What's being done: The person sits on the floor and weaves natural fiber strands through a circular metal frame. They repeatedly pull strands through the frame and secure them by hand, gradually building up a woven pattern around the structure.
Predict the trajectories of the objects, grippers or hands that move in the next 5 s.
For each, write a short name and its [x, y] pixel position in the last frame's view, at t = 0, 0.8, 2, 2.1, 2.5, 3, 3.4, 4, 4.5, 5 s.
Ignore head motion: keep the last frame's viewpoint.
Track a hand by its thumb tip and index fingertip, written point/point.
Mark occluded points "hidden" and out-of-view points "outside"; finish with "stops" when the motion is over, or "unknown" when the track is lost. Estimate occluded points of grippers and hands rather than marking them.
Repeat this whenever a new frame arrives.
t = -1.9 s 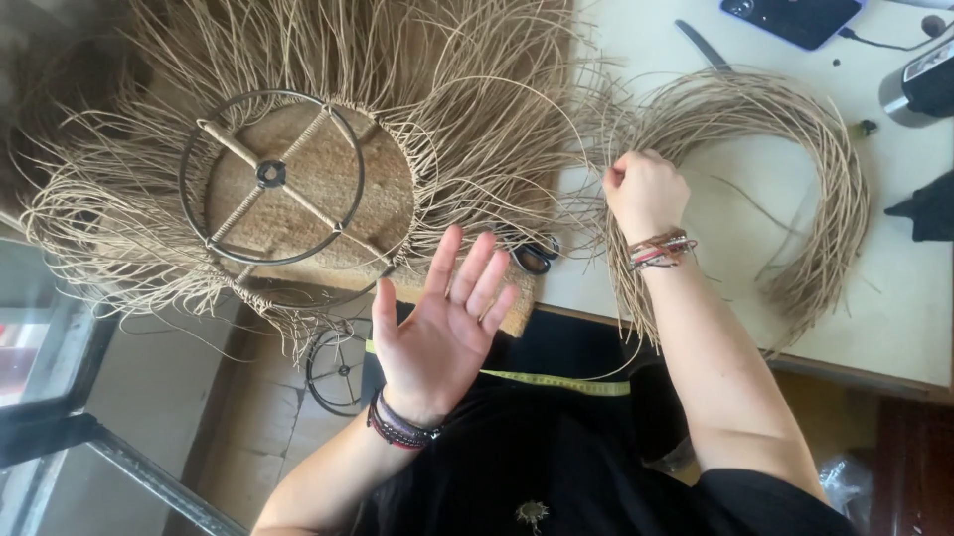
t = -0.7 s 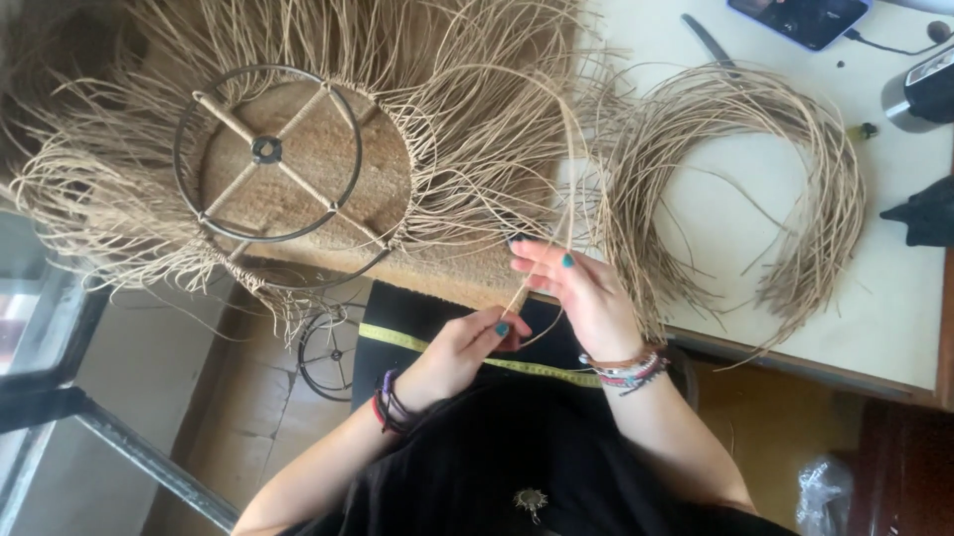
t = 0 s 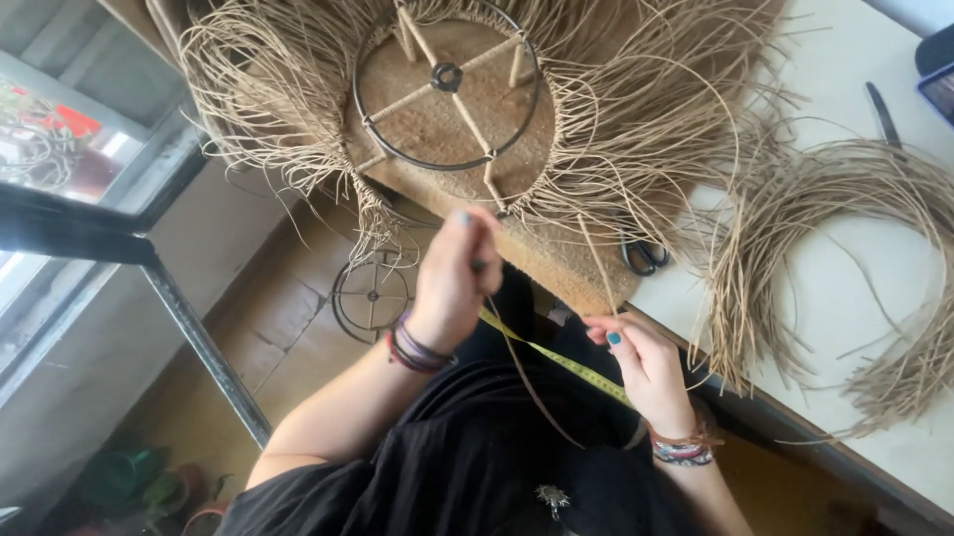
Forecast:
tan fiber strand: [596, 444] [559, 326] [557, 325] [540, 311] [493, 264] [507, 295] [514, 273] [506, 282] [502, 267] [501, 268]
left hand: [459, 213]/[499, 229] [507, 222]/[530, 243] [330, 196]/[329, 162] [376, 230]/[393, 230] [466, 263]/[465, 235] [470, 306]/[484, 300] [510, 247]/[514, 242] [466, 315]/[471, 274] [456, 205]/[456, 241] [414, 183]/[426, 212]
right hand: [611, 330]/[585, 322] [564, 319]/[550, 313] [589, 319]/[565, 317] [565, 298]/[541, 297] [502, 244]/[494, 239] [528, 278]/[529, 256] [512, 288]/[516, 287] [513, 279]/[503, 279] [512, 274]/[518, 279] [513, 291]/[524, 300]

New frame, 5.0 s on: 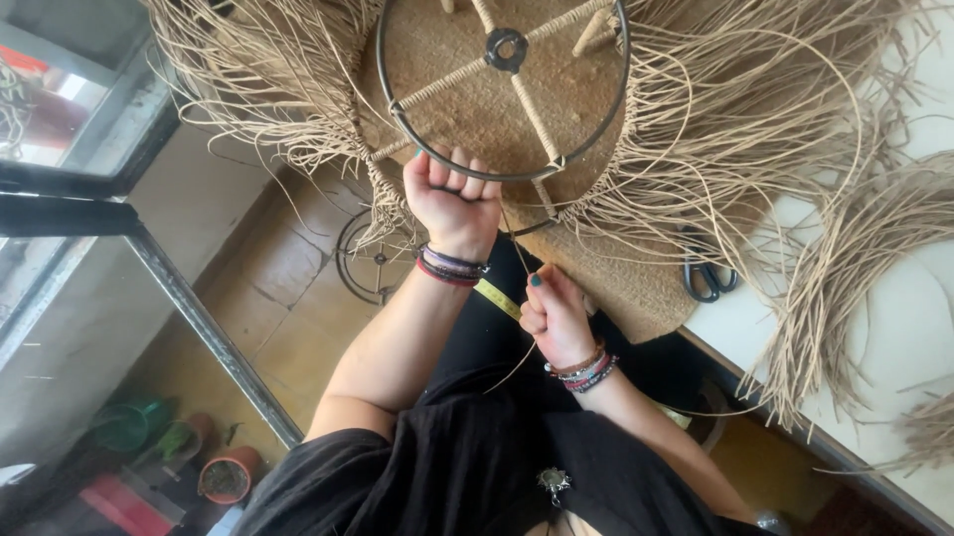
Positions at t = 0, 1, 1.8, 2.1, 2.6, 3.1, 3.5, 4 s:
tan fiber strand: [520, 253] [463, 316] [413, 253] hidden hidden hidden hidden hidden
tan fiber strand: hidden hidden hidden hidden [793, 253] [623, 373] [577, 354] [569, 379]
left hand: [424, 151]/[438, 186] [504, 240]/[489, 250] [459, 273]/[451, 271] [603, 319]/[614, 309] [659, 357]/[668, 360] [624, 287]/[648, 302] [360, 182]/[389, 202] [547, 237]/[591, 225]
right hand: [531, 275]/[541, 286] [513, 257]/[505, 225] [609, 305]/[604, 286] [807, 294]/[809, 284] [798, 259]/[791, 249] [768, 400]/[720, 417] [717, 342]/[686, 347] [625, 348]/[612, 333]

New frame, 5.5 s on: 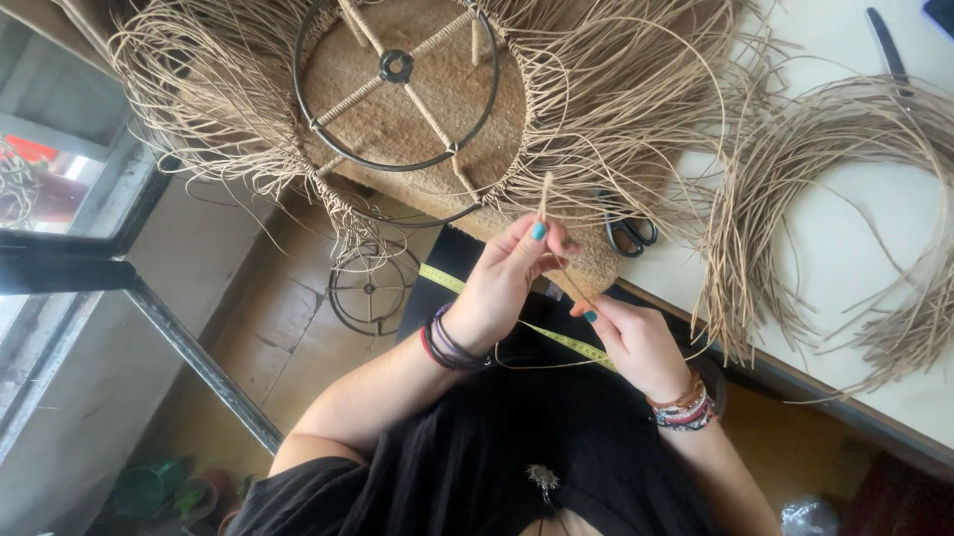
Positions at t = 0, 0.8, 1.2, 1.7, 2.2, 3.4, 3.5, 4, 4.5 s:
tan fiber strand: [584, 313] [512, 273] [493, 298] [439, 261] [469, 280] [457, 278] [464, 277] [457, 266] [460, 258]
left hand: [539, 222]/[567, 246] [380, 154]/[394, 163] [302, 242]/[338, 214] [446, 260]/[433, 214] [460, 316]/[474, 309] [442, 289]/[478, 270] [475, 302]/[458, 236] [377, 209]/[410, 251] [351, 166]/[382, 202]
right hand: [587, 306]/[580, 313] [587, 328]/[583, 341] [541, 291]/[515, 292] [459, 243]/[442, 230] [507, 282]/[495, 270] [500, 270]/[485, 278] [503, 267]/[486, 281] [487, 268]/[484, 262] [492, 281]/[493, 283]

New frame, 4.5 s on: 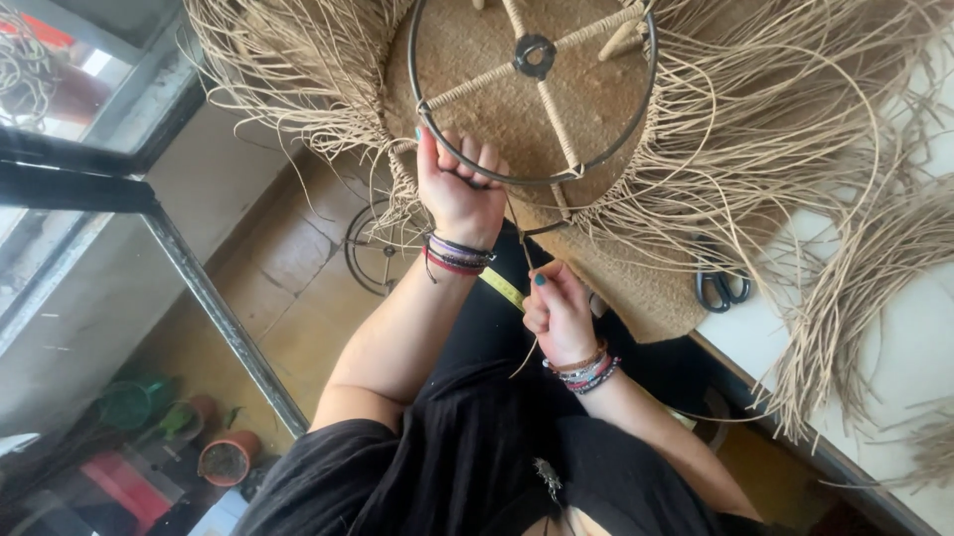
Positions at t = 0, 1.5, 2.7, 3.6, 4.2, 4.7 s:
tan fiber strand: [526, 256] [510, 293] [433, 295] [422, 336] stops
tan fiber strand: hidden hidden hidden [832, 249] [741, 319] [592, 306]
left hand: [420, 126]/[447, 173] [509, 245]/[528, 235] [452, 222]/[457, 225] [607, 291]/[613, 294] [667, 270]/[717, 267] [357, 102]/[379, 122]
right hand: [537, 275]/[537, 277] [531, 227]/[533, 220] [533, 233]/[534, 227] [842, 258]/[838, 245] [728, 311]/[711, 304] [733, 337]/[708, 340]

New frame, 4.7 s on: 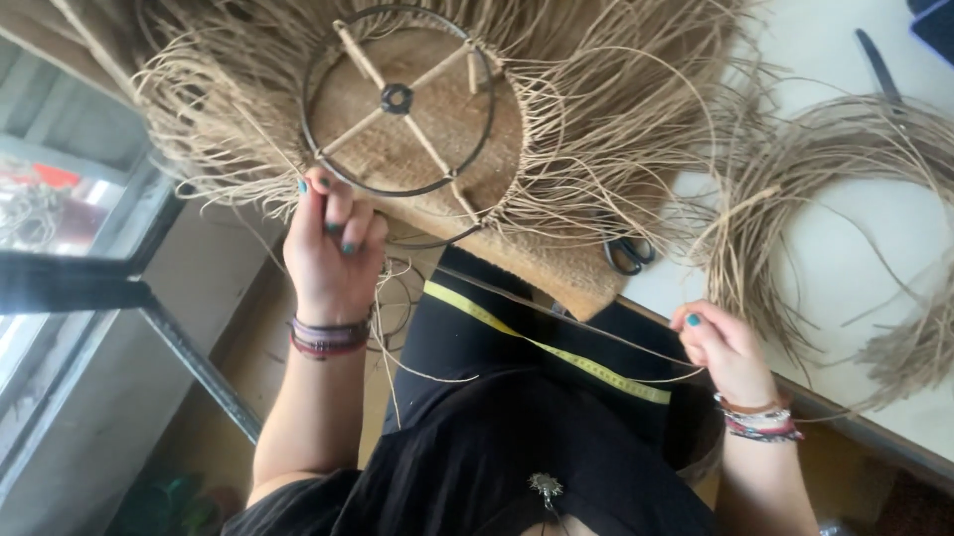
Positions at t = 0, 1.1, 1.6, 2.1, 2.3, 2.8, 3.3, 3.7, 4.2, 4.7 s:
tan fiber strand: [544, 310] [566, 436] [507, 289] [502, 288] [508, 300] [478, 278] [484, 305] [491, 265] [473, 289] [482, 277]
left hand: [305, 178]/[324, 190] [455, 212]/[492, 231] [348, 172]/[362, 176] [327, 186]/[345, 190] [313, 245]/[323, 221] [450, 273]/[447, 260] [492, 287]/[492, 294] [495, 256]/[483, 218] [435, 293]/[467, 287] [401, 206]/[414, 240]
right hand: [693, 317]/[673, 325] [591, 305]/[571, 320] [570, 332]/[561, 343] [570, 322]/[563, 325] [541, 298]/[523, 299] [472, 259]/[464, 237] [511, 294]/[500, 300] [503, 281]/[498, 278] [488, 291]/[481, 290] [500, 288]/[506, 295]

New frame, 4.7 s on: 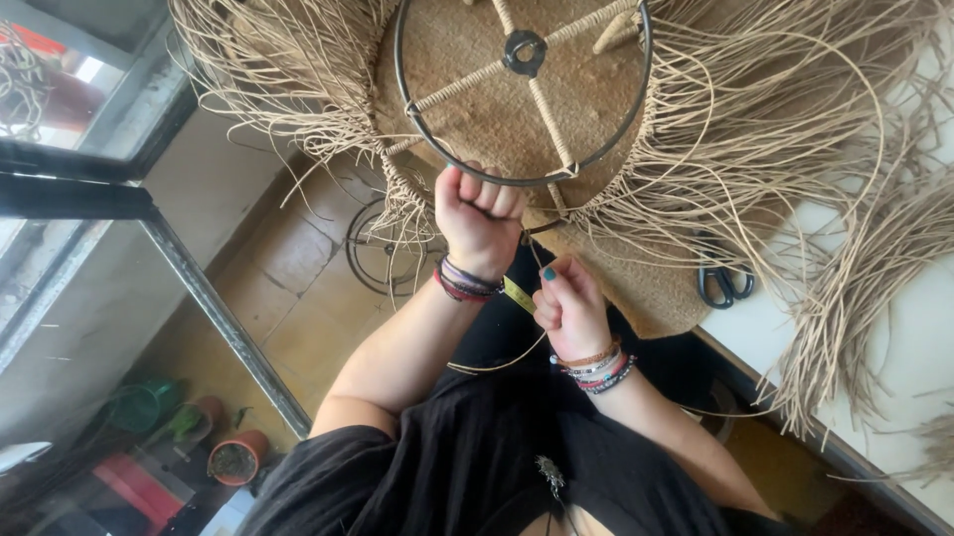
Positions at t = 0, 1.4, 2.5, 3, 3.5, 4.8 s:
tan fiber strand: [534, 259] [506, 272] [411, 284] [349, 234] [349, 234] hidden
tan fiber strand: hidden hidden hidden hidden [802, 202] [601, 303]
left hand: [458, 160]/[464, 202] [489, 246]/[502, 241] [426, 207]/[430, 210] [470, 238]/[449, 265] [616, 309]/[613, 307] [556, 209]/[599, 188]
right hand: [545, 270]/[550, 279] [509, 277]/[498, 287] [534, 220]/[535, 216] [673, 280]/[663, 269] [815, 204]/[808, 207] [625, 319]/[615, 311]

